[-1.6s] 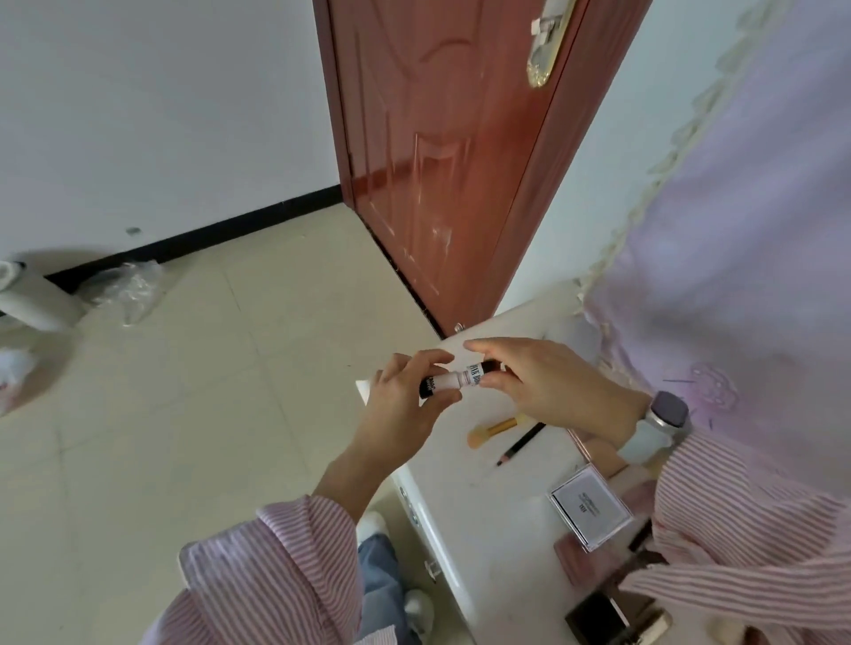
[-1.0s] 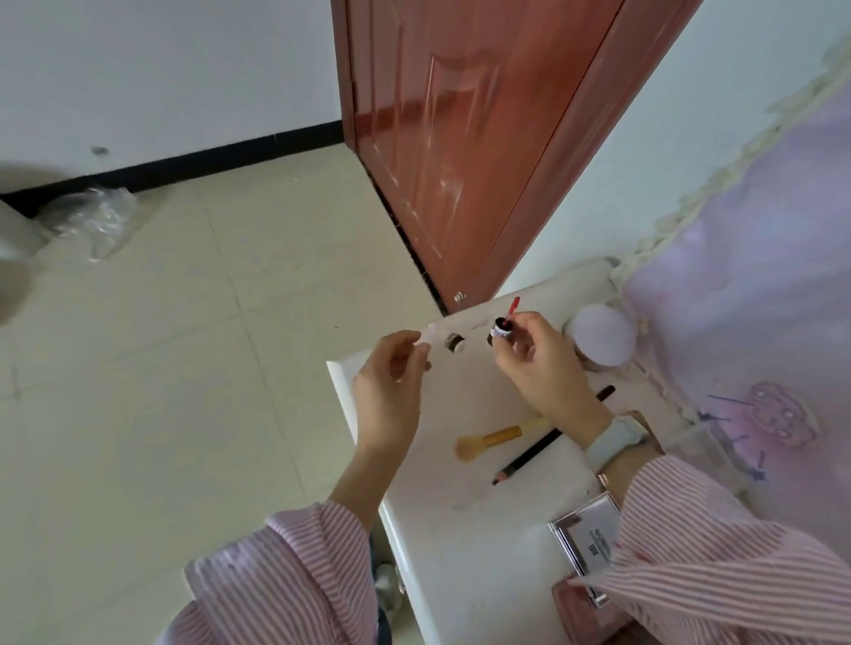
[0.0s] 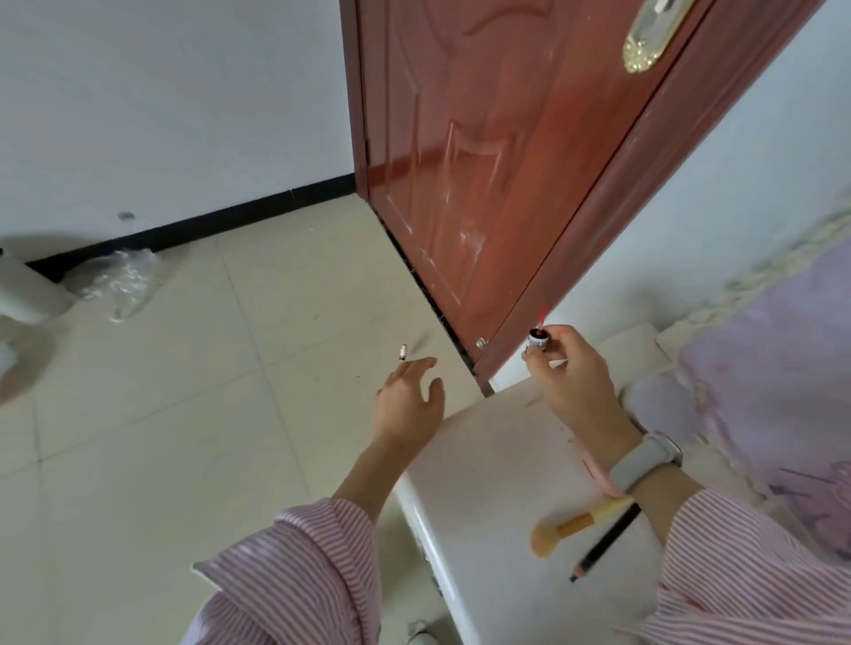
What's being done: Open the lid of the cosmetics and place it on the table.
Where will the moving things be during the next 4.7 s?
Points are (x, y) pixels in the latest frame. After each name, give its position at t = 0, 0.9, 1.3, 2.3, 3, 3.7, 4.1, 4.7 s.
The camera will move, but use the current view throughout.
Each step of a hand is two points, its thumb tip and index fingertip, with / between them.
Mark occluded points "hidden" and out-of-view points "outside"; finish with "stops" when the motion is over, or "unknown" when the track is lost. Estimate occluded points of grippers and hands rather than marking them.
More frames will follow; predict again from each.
small white lip tint bottle: (403, 351) (403, 351) (386, 351) (325, 188) (302, 362) (498, 439) (508, 439) (515, 446)
black lip tint cap with red applicator: (537, 339) (375, 320) (408, 348) (376, 187) (411, 430) (548, 447) (538, 447) (535, 446)
pink cushion compact: (594, 468) (594, 468) (594, 468) (594, 468) (594, 468) (594, 468) (594, 468) (601, 452)
left hand: (434, 379)/(433, 357) (281, 303)/(287, 299) (375, 340)/(380, 331) (309, 156)/(323, 162) (271, 362)/(283, 344) (509, 448)/(501, 439) (519, 448)/(496, 437) (497, 490)/(468, 450)
right hand: (528, 347)/(527, 334) (372, 325)/(372, 332) (407, 351)/(407, 353) (376, 203)/(371, 199) (410, 433)/(418, 422) (539, 446)/(545, 435) (530, 441)/(532, 437) (589, 475)/(600, 424)

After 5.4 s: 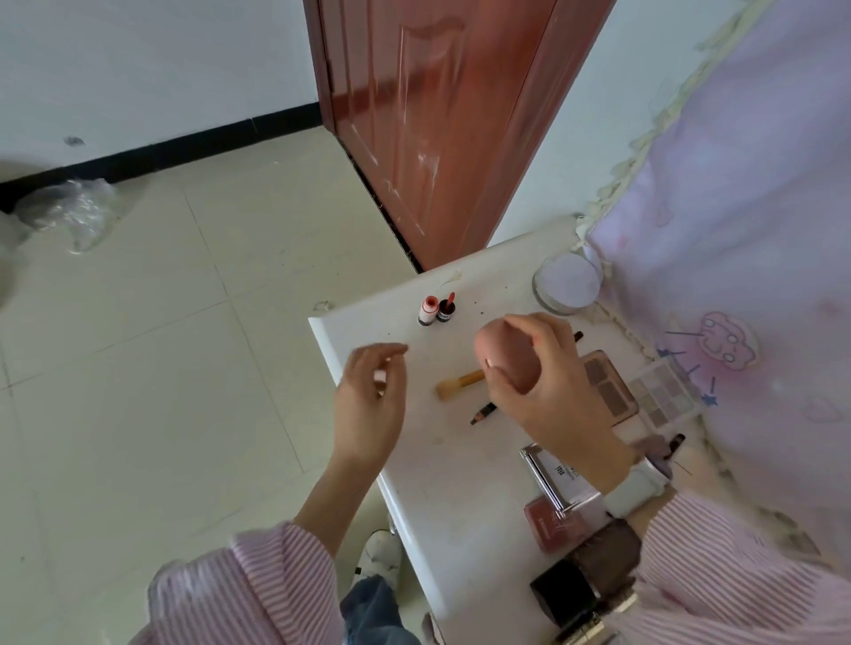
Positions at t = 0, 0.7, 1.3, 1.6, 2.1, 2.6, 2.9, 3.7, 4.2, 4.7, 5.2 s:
pink cushion compact: (505, 352) (402, 419) (386, 354) (384, 333) stops
round loose powder jar: (566, 286) (566, 286) (566, 286) (566, 286) (566, 286) (539, 297) (539, 347) (435, 498) (439, 478) (478, 450) (516, 344)
round silver-rimmed powder lid: (570, 279) (570, 279) (570, 279) (570, 279) (570, 279) (525, 298) (517, 346) (406, 496) (455, 476) (553, 431) (561, 308)
left hand: (395, 354)/(411, 347) (362, 389)/(411, 398) (321, 313)/(324, 313) (340, 310)/(331, 291) (350, 375)/(320, 334) (360, 388)/(322, 344) (332, 381)/(318, 355) (388, 447)/(440, 441) (415, 432)/(460, 429) (458, 405)/(497, 422) (515, 324)/(496, 317)
right hand: (491, 370)/(503, 315) (413, 418)/(404, 376) (427, 370)/(440, 347) (407, 353)/(420, 336) (522, 314)/(539, 281) (522, 319)/(523, 276) (507, 351)/(528, 295) (402, 550)/(409, 440) (426, 487)/(440, 416) (546, 470)/(520, 376) (546, 321)/(580, 309)

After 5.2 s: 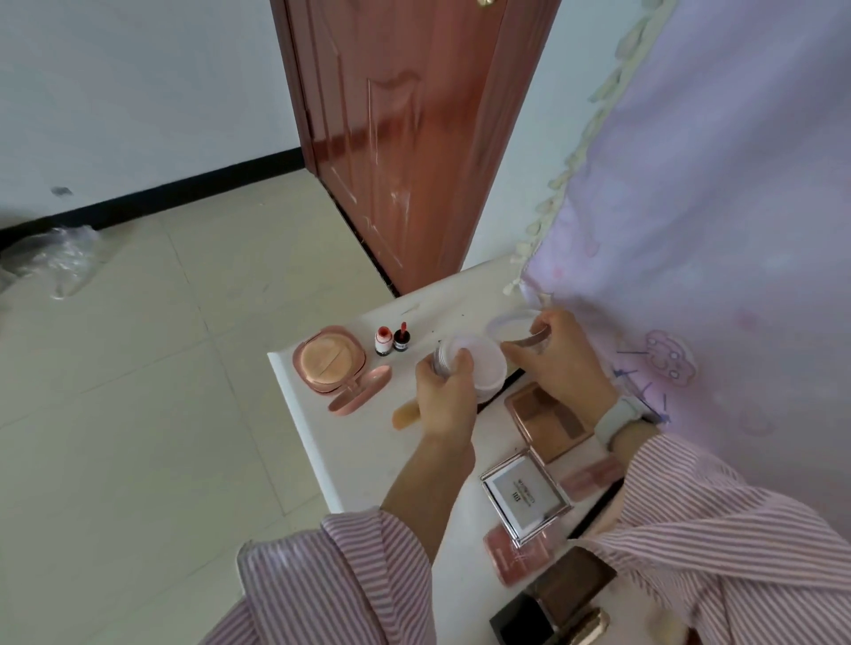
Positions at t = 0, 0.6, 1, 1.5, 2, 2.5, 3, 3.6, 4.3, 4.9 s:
round loose powder jar: (471, 367) (470, 321) stops
round silver-rimmed powder lid: (516, 331) (516, 303) stops
yellow makeup brush: (408, 415) (408, 415) (408, 415) (445, 400) (519, 359) (526, 356) stops
black makeup pencil: (509, 380) (509, 380) (509, 380) (509, 380) (509, 380) (486, 403) (473, 459) (484, 445) (443, 354) (453, 359)
left hand: (465, 348)/(449, 342) (481, 338)/(436, 303) (480, 383)/(479, 342) (395, 477)/(382, 432) (397, 473)/(387, 439) (397, 475)/(389, 443) (417, 480)/(407, 485) (441, 462)/(444, 453) (411, 429)/(412, 393) (457, 414)/(446, 365)
right hand: (500, 344)/(531, 331) (535, 329)/(534, 312) (531, 360)/(519, 349) (469, 399)/(466, 397) (560, 365)/(537, 349) (468, 414)/(467, 411) (455, 465)/(454, 462) (479, 440)/(475, 449) (453, 361)/(459, 351) (526, 409)/(535, 389)

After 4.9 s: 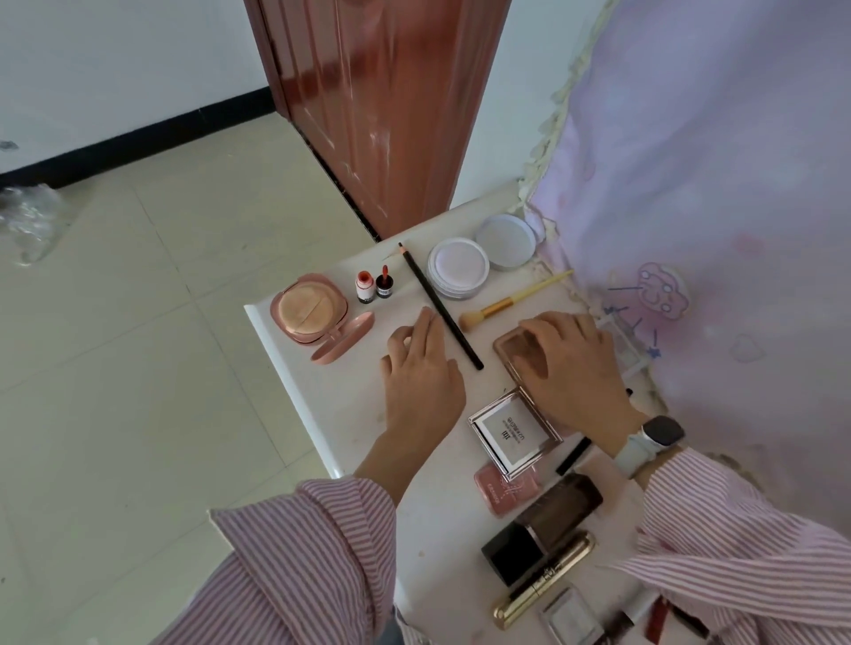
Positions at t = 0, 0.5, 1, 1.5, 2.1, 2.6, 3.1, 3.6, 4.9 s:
rose-gold eyeshadow palette: (532, 368) (534, 355) (438, 410) (369, 423) (366, 441) (385, 453) (377, 394) (377, 388) (380, 432)
left hand: (445, 361)/(432, 312) (450, 380)/(446, 330) (408, 368)/(464, 400) (394, 422)/(386, 385) (344, 400)/(403, 418) (364, 406)/(415, 424) (348, 409)/(357, 403) (349, 426)/(334, 389) unknown
right hand: (515, 352)/(524, 332) (502, 347)/(527, 312) (419, 460)/(426, 343) (387, 447)/(371, 408) (387, 467)/(377, 437) (422, 428)/(411, 423) (453, 346)/(440, 356) (484, 364)/(493, 331) unknown

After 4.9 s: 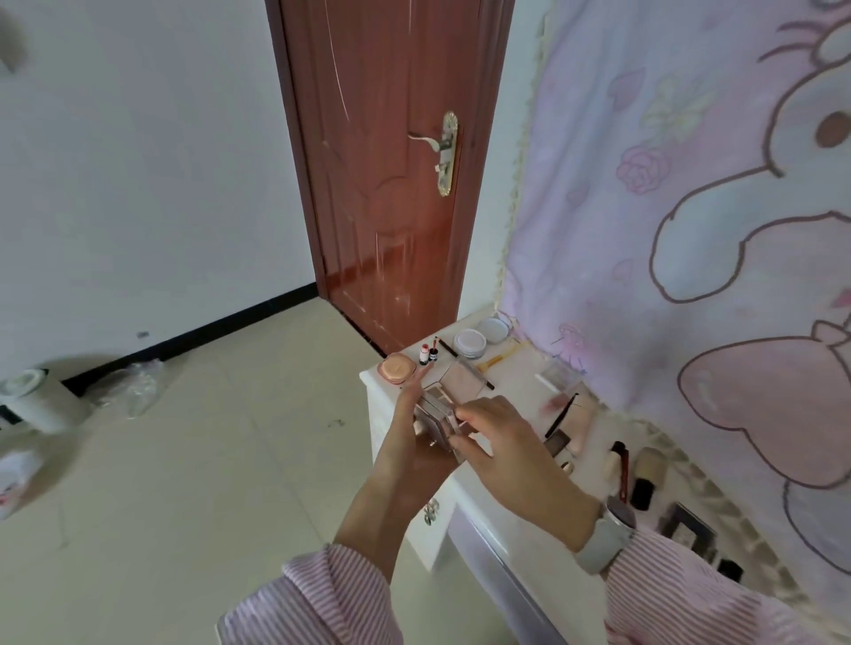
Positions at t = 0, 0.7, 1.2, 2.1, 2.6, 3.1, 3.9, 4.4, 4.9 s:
square silver powder compact: (439, 416) (542, 457) (502, 434) (478, 429) (479, 427) (477, 426) (473, 430) stops
left hand: (426, 375)/(466, 389) (518, 431)/(541, 446) (492, 415)/(506, 426) (445, 422)/(471, 429) (476, 441)/(437, 423) (482, 450)/(472, 429) (472, 454)/(459, 429) (474, 462)/(443, 435) (474, 463)/(443, 438)
right hand: (446, 428)/(440, 405) (553, 458)/(533, 441) (522, 453)/(513, 438) (492, 411)/(487, 404) (499, 401)/(496, 401) (494, 404)/(493, 406) (499, 400)/(494, 402) (543, 387)/(557, 367) (536, 376)/(543, 356)

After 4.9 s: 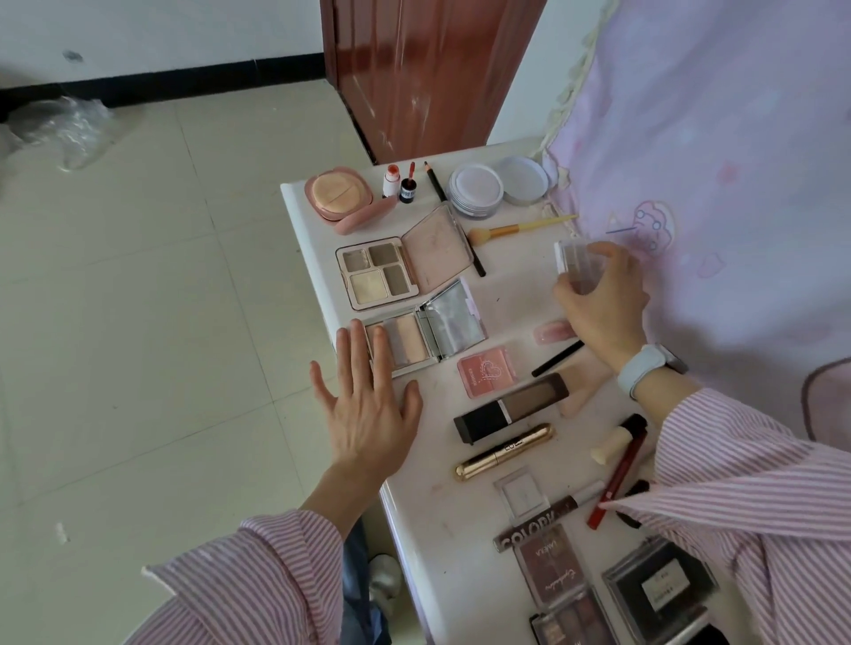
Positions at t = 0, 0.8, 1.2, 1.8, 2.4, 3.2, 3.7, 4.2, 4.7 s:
clear nine-shade eyeshadow palette: (580, 266) (484, 363) (516, 357) (568, 270) (571, 259) (586, 274) stops
pink lip gloss tube: (557, 331) (557, 331) (557, 331) (557, 331) (557, 331) (566, 331) (604, 340) (558, 396) (558, 380)
left hand: (407, 380)/(374, 327) (461, 322)/(497, 338) (495, 320)/(520, 327) (574, 274)/(539, 259) (567, 290)/(529, 244) (541, 393)/(541, 373) (543, 390)/(533, 351) (554, 405)/(552, 382) (537, 373)/(533, 372)
right hand: (560, 279)/(587, 249) (488, 392)/(473, 336) (535, 371)/(512, 330) (643, 241)/(626, 231) (616, 237)/(608, 206) (577, 327)/(564, 299) (586, 341)/(578, 348) (581, 357)/(564, 395) (589, 368)/(562, 351)

